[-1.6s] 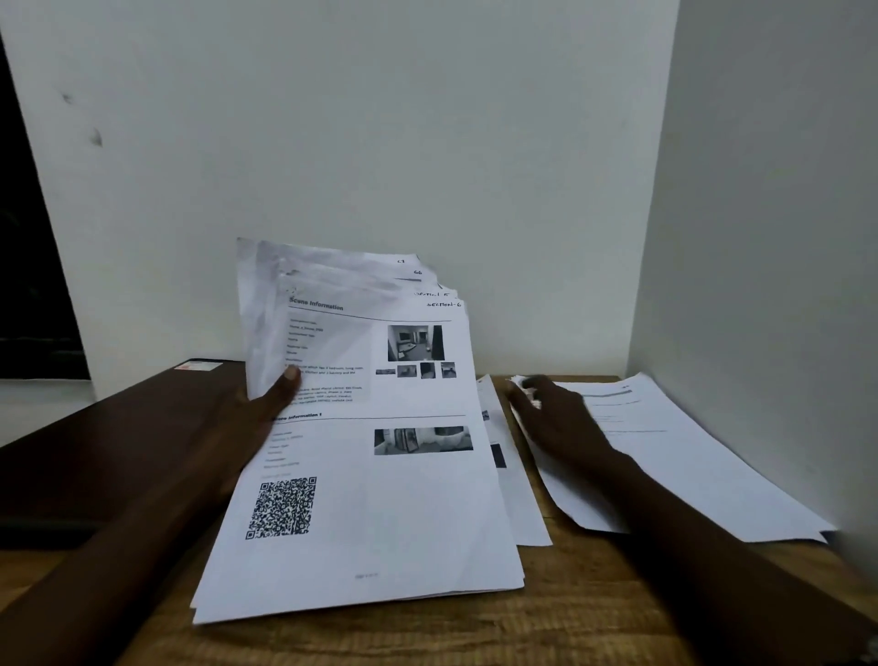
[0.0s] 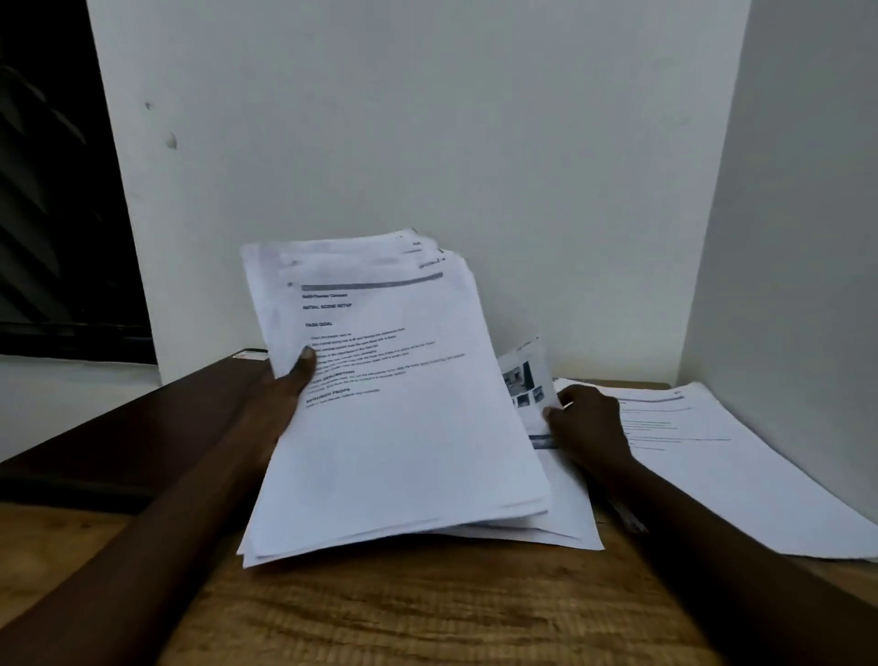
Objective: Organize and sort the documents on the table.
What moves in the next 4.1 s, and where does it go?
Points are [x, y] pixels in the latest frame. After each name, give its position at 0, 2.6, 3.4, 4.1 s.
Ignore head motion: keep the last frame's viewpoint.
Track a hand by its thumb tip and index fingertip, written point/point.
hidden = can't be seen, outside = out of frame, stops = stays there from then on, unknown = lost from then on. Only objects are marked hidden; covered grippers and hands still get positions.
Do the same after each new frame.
stack of printed papers: [384, 405] [326, 389] [388, 400] [313, 333]
sheet with photos and QR code: [538, 433] [466, 510] stops
printed text sheet: [391, 412] [249, 527] stops
sheet with photos and QR code: hidden [316, 394] [407, 383] [472, 413]
left hand: [313, 347]/[324, 353] [256, 340]/[276, 342] [335, 354]/[358, 345] [257, 340]/[264, 351]
right hand: [550, 411]/[553, 414] [449, 318]/[418, 349] [499, 344]/[494, 360] [559, 394]/[554, 386]

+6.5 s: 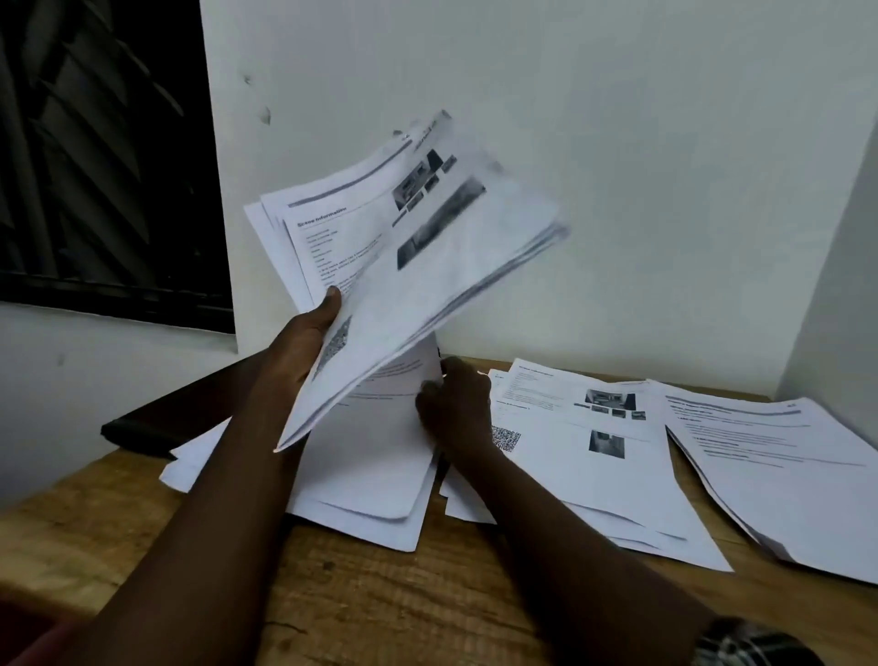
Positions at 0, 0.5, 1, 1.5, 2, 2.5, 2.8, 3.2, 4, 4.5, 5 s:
stack of printed papers: [384, 268] [450, 346] [490, 389] [424, 328] [361, 279] [463, 370] [486, 377] [505, 381] [514, 410] [542, 375] [584, 345]
printed text sheet: [373, 439] [279, 427] [279, 427] [279, 427] [279, 427] [279, 427] [279, 427] [279, 427] [279, 427] [279, 427] hidden
sheet with photos and QR code: [405, 268] [464, 355] [542, 387] [667, 344] [630, 376] [630, 440] [711, 484] stops
printed text sheet: hidden hidden hidden [454, 337] [390, 288] [485, 382] [503, 385] [522, 388] [509, 372] [367, 347] [340, 426]
printed text sheet: hidden hidden hidden hidden hidden hidden hidden hidden hidden [567, 389] [604, 361]
left hand: [351, 289]/[375, 299] [383, 325]/[395, 328] [436, 336]/[443, 341] [368, 312]/[376, 324] [323, 289]/[333, 322] [399, 325]/[404, 336] [416, 322]/[421, 329] [445, 343]/[447, 332] [403, 339]/[409, 342] [289, 344]/[295, 350] [276, 371]/[274, 367]
right hand: [438, 384]/[435, 374] [590, 301]/[539, 336] [570, 359]/[581, 356] [707, 377]/[691, 382] [683, 396]/[696, 404] [640, 417]/[655, 403] [595, 305]/[579, 347] [565, 363]/[549, 350] [569, 362]/[550, 353] [588, 361]/[576, 350] [630, 352]/[621, 342]

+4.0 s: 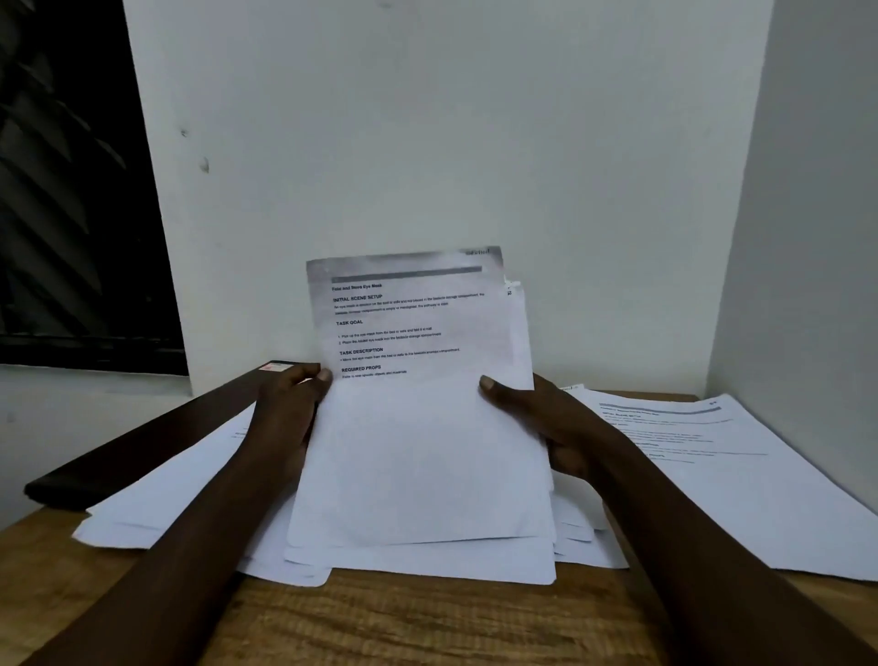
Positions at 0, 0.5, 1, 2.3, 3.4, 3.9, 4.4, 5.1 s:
stack of printed papers: [436, 433] [464, 397] [499, 365] [442, 406] [477, 385] [458, 401] [461, 394] [492, 377]
printed text sheet: [418, 398] [297, 383] [275, 463] [195, 477] hidden hidden hidden hidden
printed text sheet: hidden [463, 410] [494, 382] [416, 414] [271, 469] [195, 473] stops
printed text sheet: hidden hidden hidden hidden [477, 399] [459, 412] [443, 403] [277, 415]
left hand: [333, 372]/[337, 375] [222, 386]/[228, 391] [211, 413]/[210, 409] [352, 376]/[358, 378] [232, 427]/[202, 403] [407, 374]/[389, 380] [372, 368]/[358, 382] [224, 392]/[212, 407]
right hand: [481, 382]/[469, 375] [502, 380]/[496, 369] [538, 368]/[533, 359] [496, 368]/[486, 360] [531, 361]/[525, 351] [516, 359]/[506, 353] [517, 365]/[508, 353] [548, 357]/[547, 347]

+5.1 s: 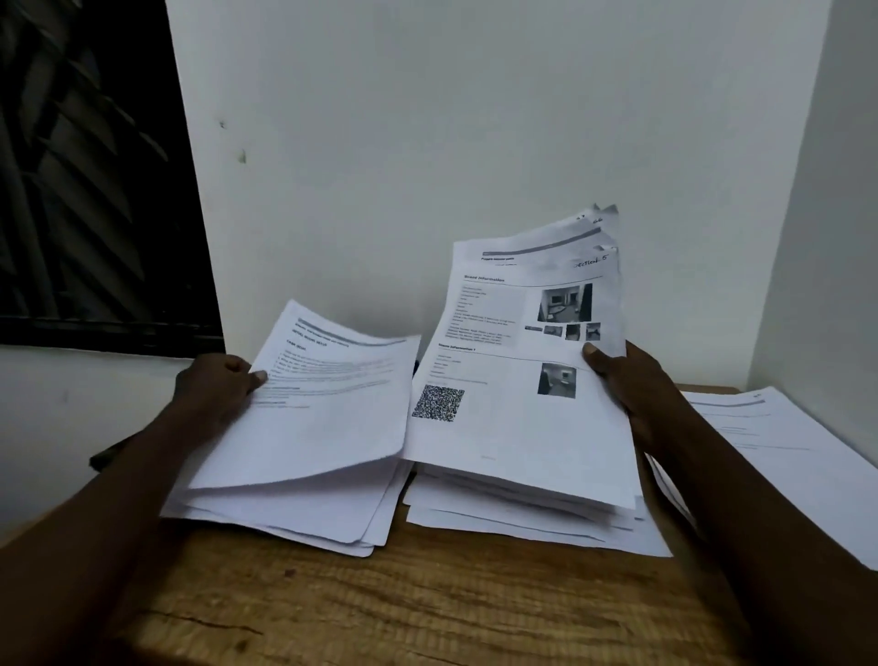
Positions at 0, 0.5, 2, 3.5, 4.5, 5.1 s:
stack of printed papers: [528, 364] [565, 333] [365, 317] [416, 348] [413, 381] [398, 369]
printed text sheet: [316, 398] [313, 438] [255, 448] stops
sheet with photos and QR code: [524, 378] [558, 345] [617, 330] [514, 501] stops
sheet with photos and QR code: hidden hidden [380, 319] [548, 388] [496, 391] [620, 360]
left hand: [266, 375]/[256, 389] [247, 411]/[253, 408] [327, 342]/[347, 346] [378, 370]/[384, 368] [400, 346]/[437, 362] [336, 333]/[352, 323]
right hand: [587, 344]/[586, 335] [613, 330]/[609, 331] [637, 374]/[634, 377] [625, 364]/[619, 362] [582, 356]/[573, 329] [651, 363]/[646, 374]

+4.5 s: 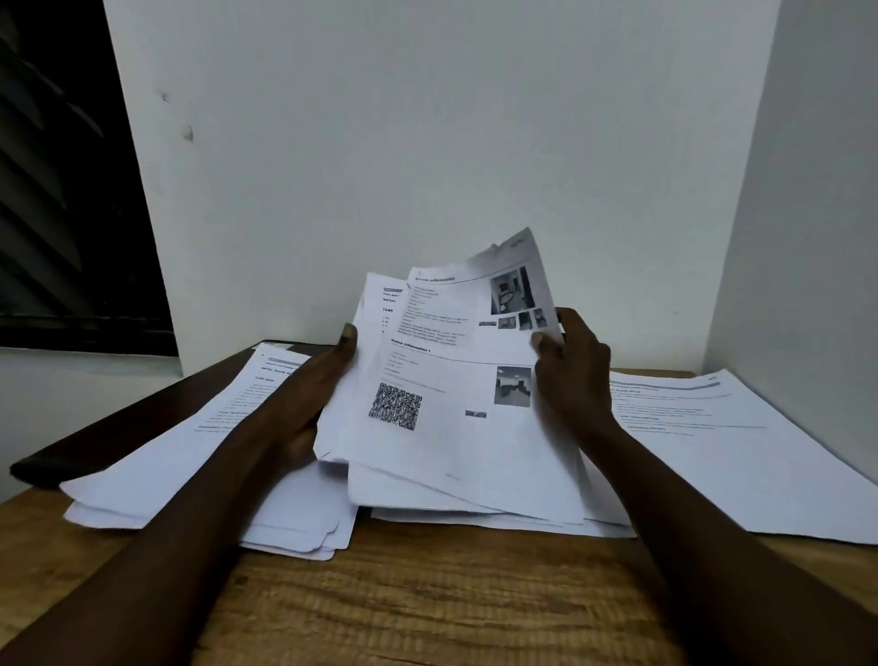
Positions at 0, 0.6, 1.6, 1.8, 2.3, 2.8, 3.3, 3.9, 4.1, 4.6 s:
stack of printed papers: [377, 371] [361, 360] [354, 335] [376, 393] [407, 388] [412, 385] [407, 373] [424, 379] [420, 384] [360, 381]
sheet with photos and QR code: [460, 378] [585, 344] [482, 441] [568, 468] stops
printed text sheet: hidden [372, 363] [361, 336] [380, 393] [413, 385] [444, 381] [644, 363] [707, 462] [706, 448] [706, 448]
printed text sheet: hidden hidden hidden hidden hidden [336, 307] [411, 373] [427, 379] [424, 383] [494, 374]
left hand: [362, 335]/[402, 351] [293, 322]/[311, 311] [282, 336]/[298, 324] [317, 345]/[333, 337] [339, 341]/[362, 330] [344, 345]/[366, 350] [343, 351]/[352, 352] [359, 353]/[371, 357] [355, 349]/[366, 350] [334, 340]/[345, 346]
right hand: [548, 342]/[539, 315] [614, 348]/[610, 359] [541, 410]/[566, 369] [525, 334]/[519, 356] [482, 351]/[471, 344] [505, 349]/[508, 334] [680, 313]/[696, 334] [634, 398]/[650, 387] [615, 381]/[639, 378] [553, 323]/[557, 336]

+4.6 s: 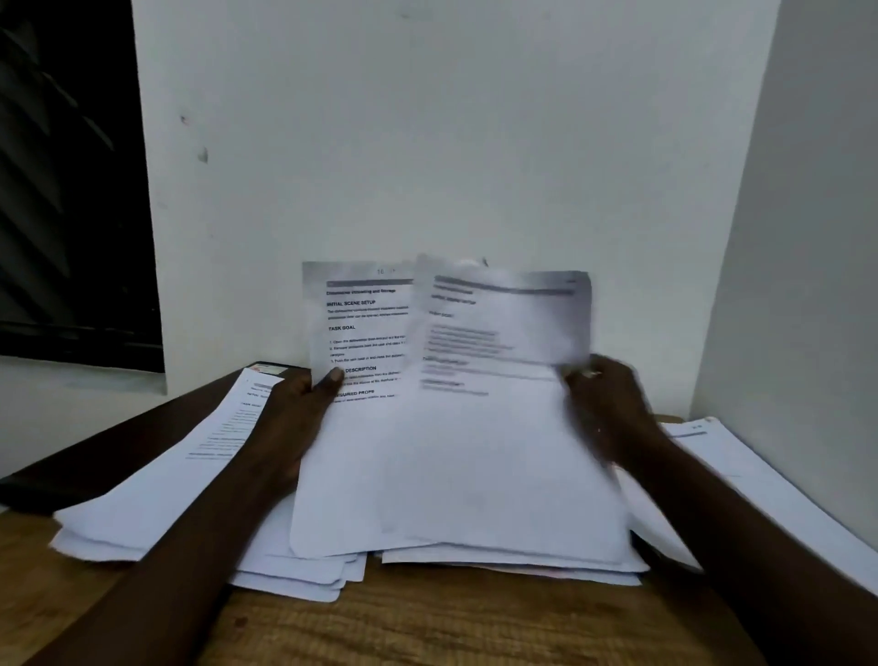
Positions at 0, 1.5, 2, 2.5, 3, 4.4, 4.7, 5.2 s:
printed text sheet: [192, 460] [192, 460] [192, 460] [192, 460] [192, 460] [227, 437] [194, 320] [388, 308]
printed text sheet: [501, 412] [755, 548] hidden hidden hidden hidden hidden hidden
printed text sheet: [357, 412] [591, 391] [712, 508] [656, 487] stops
left hand: [341, 369]/[350, 375] [367, 341]/[393, 380] [377, 354]/[393, 383] [384, 356]/[395, 385] [383, 361]/[397, 388] [243, 406]/[257, 397] [257, 308]/[275, 299] [366, 252]/[372, 234]
right hand: [556, 365]/[559, 378] [637, 330]/[644, 359] [727, 446]/[750, 423] [581, 462]/[566, 448] [610, 418]/[606, 415] [336, 438]/[340, 411] [378, 346]/[375, 319] [483, 269]/[487, 238]

